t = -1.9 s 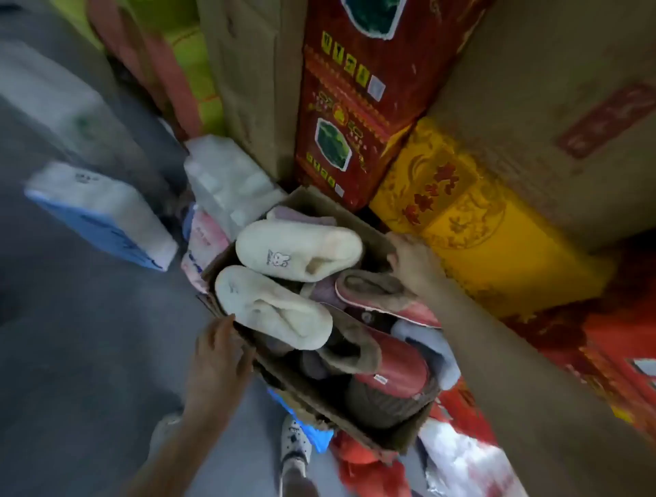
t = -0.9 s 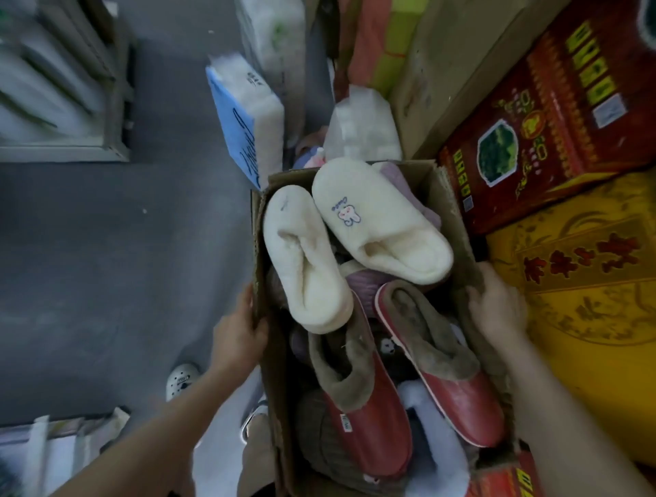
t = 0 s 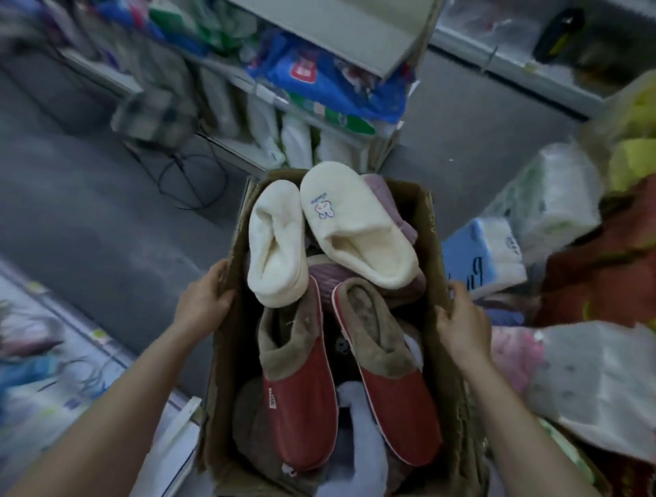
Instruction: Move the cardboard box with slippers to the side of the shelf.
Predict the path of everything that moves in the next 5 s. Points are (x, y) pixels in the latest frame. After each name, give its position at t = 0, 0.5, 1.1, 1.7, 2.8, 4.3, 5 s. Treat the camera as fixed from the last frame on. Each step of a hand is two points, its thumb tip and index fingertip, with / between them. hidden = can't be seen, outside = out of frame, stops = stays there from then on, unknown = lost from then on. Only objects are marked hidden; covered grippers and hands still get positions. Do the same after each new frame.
rectangular cardboard box of plush slippers: (336, 338) (194, 192) (3, 69) outside outside outside hidden
left hand: (233, 294)/(231, 262) (90, 221)/(73, 197) outside outside outside outside outside
right hand: (441, 313)/(446, 293) (268, 142)/(264, 126) (82, 31)/(75, 17) outside outside outside outside

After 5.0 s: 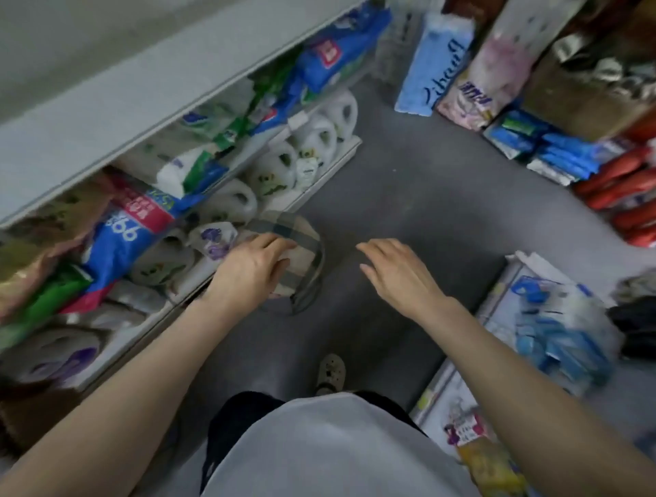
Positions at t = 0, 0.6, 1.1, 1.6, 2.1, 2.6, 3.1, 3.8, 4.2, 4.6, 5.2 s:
worn rounded cardboard box of slides: (594, 87) (594, 87) (594, 87) (594, 87) (594, 87) (595, 87) (591, 91) (609, 78) (597, 69) (565, 91) (497, 128)
black and green slide slipper: hidden hidden (600, 50) (600, 50) (600, 50) (600, 52) (593, 58) (607, 38) (594, 29) (553, 46) (475, 89)
black and green slide slipper: hidden hidden (640, 67) (640, 67) (640, 67) (640, 67) (637, 72) outside outside (632, 51) (545, 73)
mint green ribbed slide slipper: hidden (566, 45) (566, 45) (566, 45) (566, 45) (556, 55) (550, 57) (560, 32) (542, 24) (502, 50) (431, 125)
mint green ribbed slide slipper: hidden (609, 68) (609, 68) (609, 68) (609, 68) (603, 77) (596, 83) (607, 65) (605, 60) (576, 83) (509, 126)
black slide with beige patterned strap: hidden hidden (627, 85) (627, 85) (627, 85) (622, 89) (618, 95) (630, 85) (631, 81) (607, 100) (536, 129)
left hand: (283, 262)/(289, 249) (452, 105)/(449, 110) (566, 47)/(572, 44) (619, 19)/(625, 14) (622, 25)/(620, 15) (591, 86)/(573, 86) (581, 91)/(571, 85) (584, 75)/(570, 71) (587, 80)/(574, 76) (578, 108)/(565, 106) (539, 159)/(529, 170)
right hand: (366, 267)/(365, 246) (518, 152)/(521, 142) (623, 91)/(621, 90) outside outside (627, 51)/(622, 45) (611, 57)/(607, 53) (633, 36)/(627, 33) (614, 20)/(608, 13) (558, 30)/(548, 23) (452, 61)/(439, 56)

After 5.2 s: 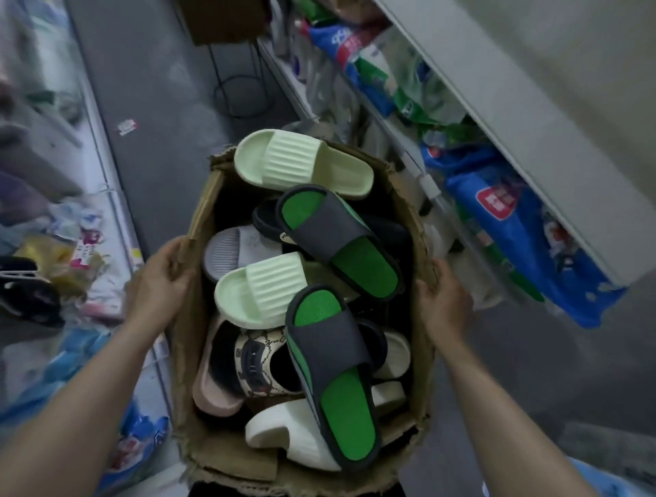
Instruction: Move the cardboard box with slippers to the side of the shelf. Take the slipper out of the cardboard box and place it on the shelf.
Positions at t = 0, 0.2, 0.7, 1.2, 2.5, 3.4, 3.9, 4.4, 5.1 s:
worn rounded cardboard box of slides: (302, 318) (288, 262) (287, 169) (309, 157) (299, 157) (310, 150) stops
black and green slide slipper: (338, 242) (305, 171) (285, 59) (293, 53) (296, 49) (281, 65) (274, 59) (347, 29) (551, 149)
black and green slide slipper: (332, 375) (297, 271) (289, 123) (319, 82) (321, 59) (315, 82) (310, 68) (378, 28) (610, 189)
mint green ribbed slide slipper: (303, 164) (272, 111) (251, 24) (253, 49) (255, 55) stops
mint green ribbed slide slipper: (277, 289) (253, 220) (246, 114) (274, 104) (285, 98) (291, 105) stops
black slide with beige patterned strap: (266, 362) (245, 282) (247, 159) (290, 132) (300, 120) (327, 115) stops
left hand: (198, 269)/(190, 240) (179, 197)/(171, 172) (182, 97)/(172, 76) (226, 101)/(213, 91) (248, 69)/(243, 46) (272, 65)/(268, 67) (261, 54)/(267, 49) (321, 25)/(336, 12) (527, 139)/(542, 127)
right hand: (421, 280)/(430, 259) (384, 207)/(392, 189) (354, 87)/(361, 73) (344, 63)/(344, 52) (348, 68)/(350, 75) (319, 103)/(345, 112) (317, 93)/(337, 101) (385, 78)/(408, 78) (605, 212)/(639, 221)

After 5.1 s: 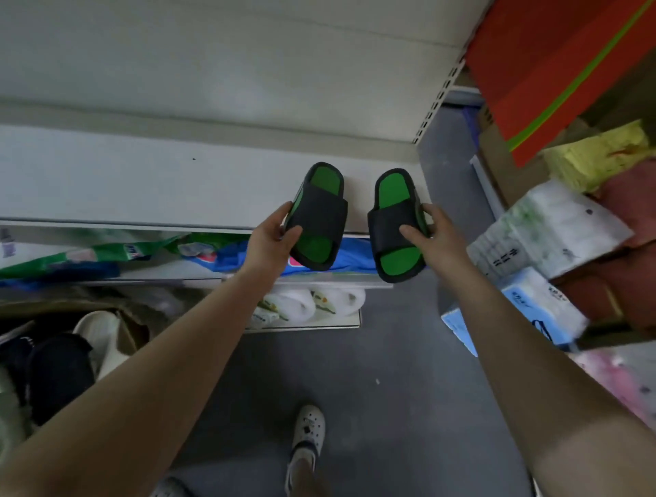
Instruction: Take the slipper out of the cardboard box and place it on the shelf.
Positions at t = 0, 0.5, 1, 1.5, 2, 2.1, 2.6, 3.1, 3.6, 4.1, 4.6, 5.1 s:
black and green slide slipper: (318, 216) (333, 209) (353, 185) (355, 186) stops
black and green slide slipper: (397, 225) (391, 204) (400, 187) stops
mint green ribbed slide slipper: outside outside outside outside outside outside outside outside outside outside (144, 224) (216, 187)
mint green ribbed slide slipper: outside outside outside outside outside outside outside outside outside (31, 338) (256, 214) (272, 195)
left hand: (295, 230)/(289, 205) (341, 240)/(324, 189) (374, 224)/(356, 169) (355, 221)/(345, 179) (128, 334)/(132, 315) (57, 388)/(61, 366) outside outside outside outside (141, 224)/(123, 201) (227, 206)/(209, 170)
right hand: (401, 227)/(417, 208) (391, 207)/(409, 179) (397, 190)/(414, 164) (397, 187)/(407, 162) (235, 272)/(237, 251) (176, 313)/(176, 292) outside outside outside/(27, 350) (11, 340)/(85, 290) (258, 204)/(278, 196) (268, 199)/(289, 171)

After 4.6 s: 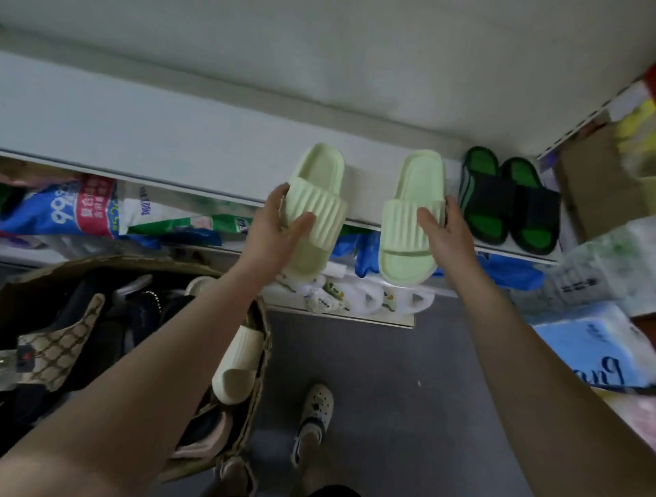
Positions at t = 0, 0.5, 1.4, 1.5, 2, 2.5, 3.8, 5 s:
mint green ribbed slide slipper: (312, 212) (363, 188) (380, 174) (380, 174) (389, 173) stops
mint green ribbed slide slipper: (412, 217) (415, 203) (420, 181) (422, 182) (432, 187) stops
black sandal with jeweled white strap: outside outside outside outside outside outside (24, 331) (109, 340)
black sandal with jeweled white strap: (144, 318) (144, 318) (144, 318) (144, 318) (144, 318) (144, 318) (166, 326) (174, 326)
left hand: (310, 212)/(288, 185) (375, 202)/(360, 163) (393, 195)/(393, 156) (388, 197)/(389, 159) (216, 299)/(212, 273) (21, 385)/(15, 353) (11, 359)/(9, 331) (92, 361)/(84, 323)
right hand: (419, 208)/(426, 200) (413, 201)/(432, 174) (420, 188)/(438, 158) (422, 187)/(439, 158) (315, 261)/(319, 232) (148, 388)/(168, 372) (158, 358)/(167, 345) (149, 354)/(191, 322)

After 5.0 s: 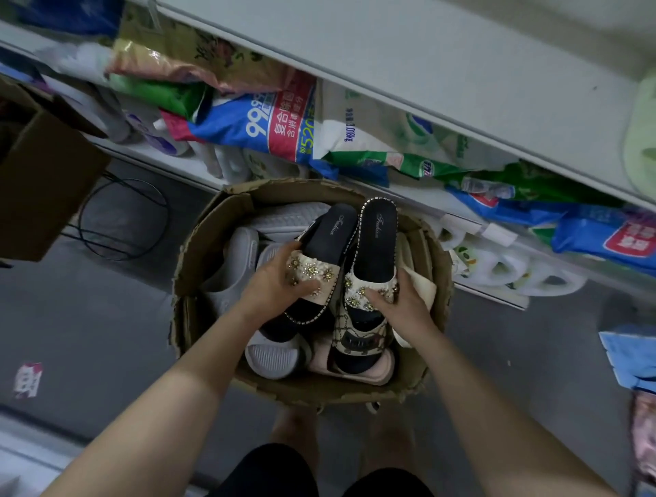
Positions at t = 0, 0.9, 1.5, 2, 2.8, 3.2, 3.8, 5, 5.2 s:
black sandal with jeweled white strap: (320, 264) (337, 268) (464, 141) (528, 79) (576, 85) (574, 86) (560, 101) stops
black sandal with jeweled white strap: (372, 264) (387, 269) (567, 175) (577, 115) (606, 104) (607, 105) (615, 120) stops
black slide with beige patterned strap: (284, 320) (284, 320) (284, 320) (284, 320) (284, 320) (284, 320) (284, 320) (273, 275) (273, 271)
black slide with beige patterned strap: (361, 336) (361, 336) (361, 336) (361, 336) (361, 336) (361, 336) (361, 336) (325, 265) (328, 263)
left hand: (319, 283)/(303, 244) (341, 284)/(332, 246) (466, 179)/(459, 119) (545, 91)/(540, 44) (581, 110)/(606, 58) (568, 117)/(601, 62) (311, 279)/(323, 253) (263, 285)/(258, 252) (263, 279)/(242, 247)
right hand: (363, 288)/(387, 264) (399, 277)/(409, 263) (605, 191)/(622, 173) (629, 97)/(634, 98) (616, 120)/(646, 86) (617, 118)/(654, 79) (419, 292)/(424, 272) (326, 284)/(335, 270) (325, 274)/(361, 252)

